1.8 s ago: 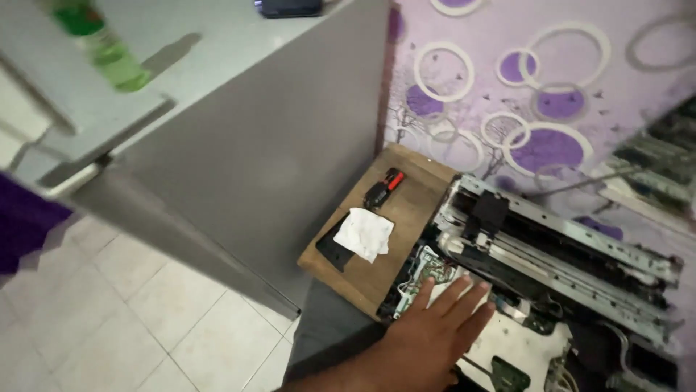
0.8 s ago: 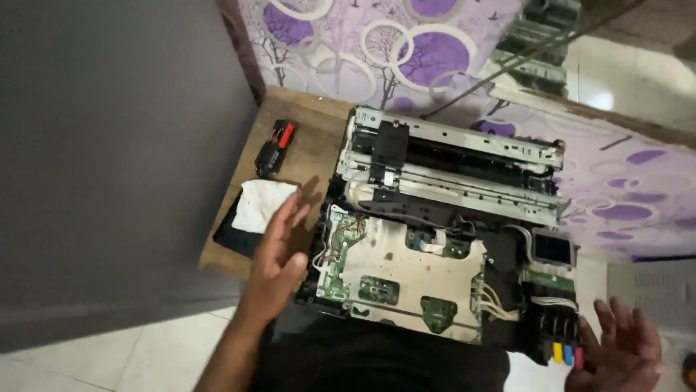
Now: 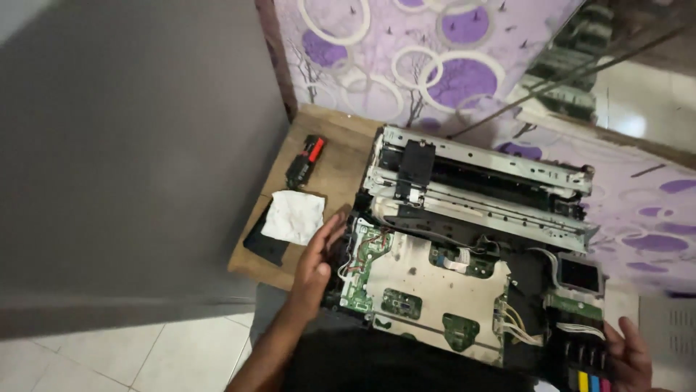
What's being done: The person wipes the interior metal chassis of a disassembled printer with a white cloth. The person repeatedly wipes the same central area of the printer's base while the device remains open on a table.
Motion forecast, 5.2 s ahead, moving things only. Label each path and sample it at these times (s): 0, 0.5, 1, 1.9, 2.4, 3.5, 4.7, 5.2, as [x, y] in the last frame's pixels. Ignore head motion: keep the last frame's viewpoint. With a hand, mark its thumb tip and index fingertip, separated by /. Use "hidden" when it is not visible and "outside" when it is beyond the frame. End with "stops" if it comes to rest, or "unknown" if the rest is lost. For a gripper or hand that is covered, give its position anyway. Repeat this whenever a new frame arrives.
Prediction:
left hand: [326, 266]/[336, 217] [327, 253]/[336, 211] [325, 255]/[338, 212] [331, 258]/[340, 213] [331, 252]/[339, 212] [335, 250]/[340, 213] [335, 248]/[340, 215] [413, 346]/[419, 268]

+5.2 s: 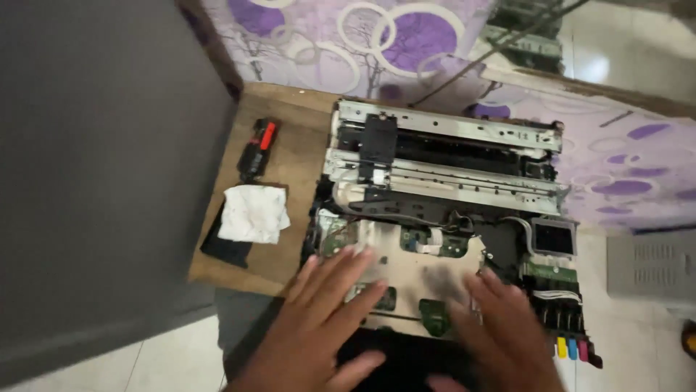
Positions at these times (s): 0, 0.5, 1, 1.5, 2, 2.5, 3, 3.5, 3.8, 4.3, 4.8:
left hand: [379, 354]/[377, 274] [268, 255]/[246, 217] [275, 247]/[249, 212] [273, 241]/[244, 208] [272, 243]/[242, 212] [272, 243]/[245, 210] [265, 249]/[240, 217] [266, 245]/[241, 215] [263, 249]/[241, 219] stops
right hand: [462, 339]/[466, 287] [399, 350]/[408, 283] [400, 349]/[409, 281] [396, 352]/[407, 279] [398, 350]/[407, 280] [394, 346]/[406, 278] [398, 346]/[405, 283] stops

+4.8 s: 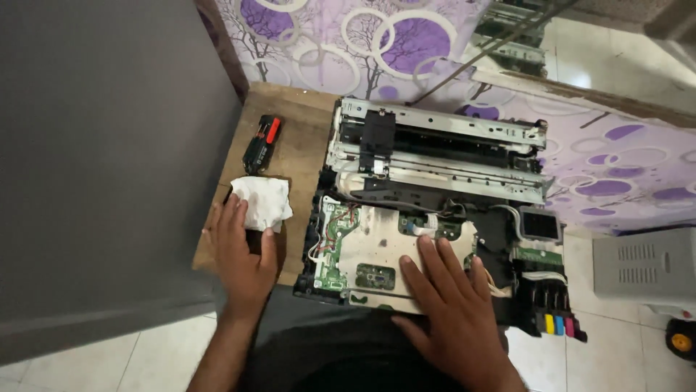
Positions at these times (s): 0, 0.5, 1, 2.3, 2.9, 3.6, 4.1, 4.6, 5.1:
left hand: [266, 228]/[245, 201] [267, 224]/[246, 198] [267, 223]/[245, 196] [261, 226]/[242, 199] [255, 232]/[236, 205] [380, 325]/[387, 269] [377, 280]/[374, 231] [374, 281]/[368, 234] [371, 279]/[365, 236]
right hand: [396, 321]/[404, 258] [391, 314]/[403, 252] [387, 310]/[402, 251] [393, 319]/[402, 256] [394, 320]/[400, 259] [397, 323]/[403, 261] [394, 313]/[403, 256] [393, 315]/[402, 257] [388, 309]/[403, 259]

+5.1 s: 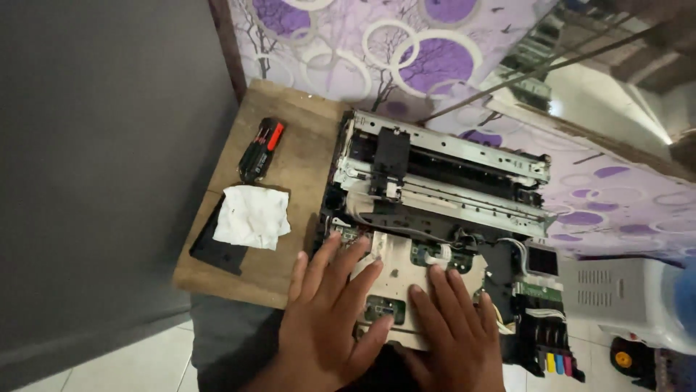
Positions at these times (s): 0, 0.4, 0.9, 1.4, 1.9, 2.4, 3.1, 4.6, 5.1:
left hand: [389, 315]/[382, 266] [391, 319]/[381, 267] [394, 300]/[380, 250] [384, 297]/[371, 249] [387, 297]/[371, 250] [389, 295]/[369, 249] [393, 289]/[372, 245] [390, 287]/[373, 243] [401, 298]/[362, 232]
right hand: [393, 340]/[414, 290] [397, 344]/[413, 289] [400, 348]/[413, 287] [393, 345]/[412, 286] [398, 345]/[414, 287] [398, 345]/[414, 287] [400, 336]/[412, 284] [411, 321]/[414, 274] [401, 367]/[416, 311]

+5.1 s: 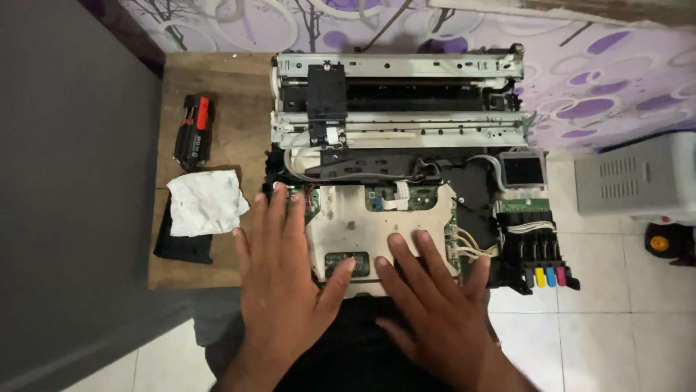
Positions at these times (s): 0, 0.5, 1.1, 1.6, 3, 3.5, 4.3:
white cloth: [206, 203] [206, 203] [208, 191] [225, 241] [408, 238] [369, 247] [365, 267]
left hand: [352, 255]/[299, 196] [217, 222]/[185, 178] [214, 208]/[204, 192] [218, 243]/[213, 233] [372, 299]/[354, 233] [372, 299]/[329, 226] [372, 304]/[317, 217]
right hand: [381, 317]/[379, 262] [379, 322]/[379, 259] [377, 323]/[379, 259] [363, 339]/[365, 257] [401, 231]/[419, 247] [375, 242]/[385, 257] [371, 260]/[367, 257]

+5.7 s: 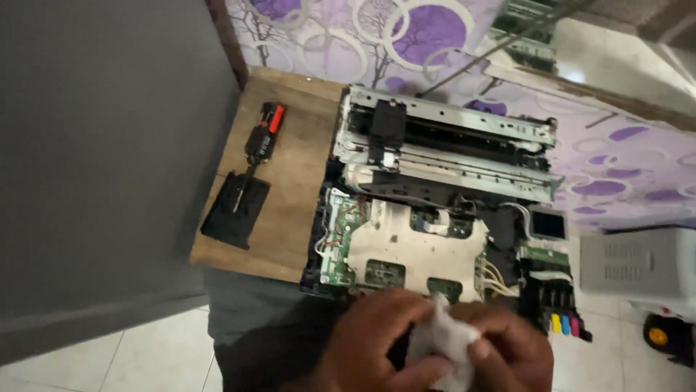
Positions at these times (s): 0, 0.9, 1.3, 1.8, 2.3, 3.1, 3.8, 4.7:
white cloth: [440, 344] [389, 231] [370, 237] [368, 248] [370, 249] [385, 212] [397, 232] [391, 202]
left hand: [450, 364]/[433, 308] [349, 285]/[292, 222] [332, 269]/[296, 217] [350, 284]/[305, 228] [363, 287]/[346, 245] [372, 294]/[349, 248] [366, 286]/[346, 247] [372, 293]/[353, 247]
right hand: [476, 339]/[467, 334] [406, 240]/[399, 231] [383, 259]/[378, 254] [380, 262]/[371, 243] [377, 260]/[374, 251] [391, 223]/[399, 232] [396, 226]/[404, 262] [399, 208]/[394, 212]

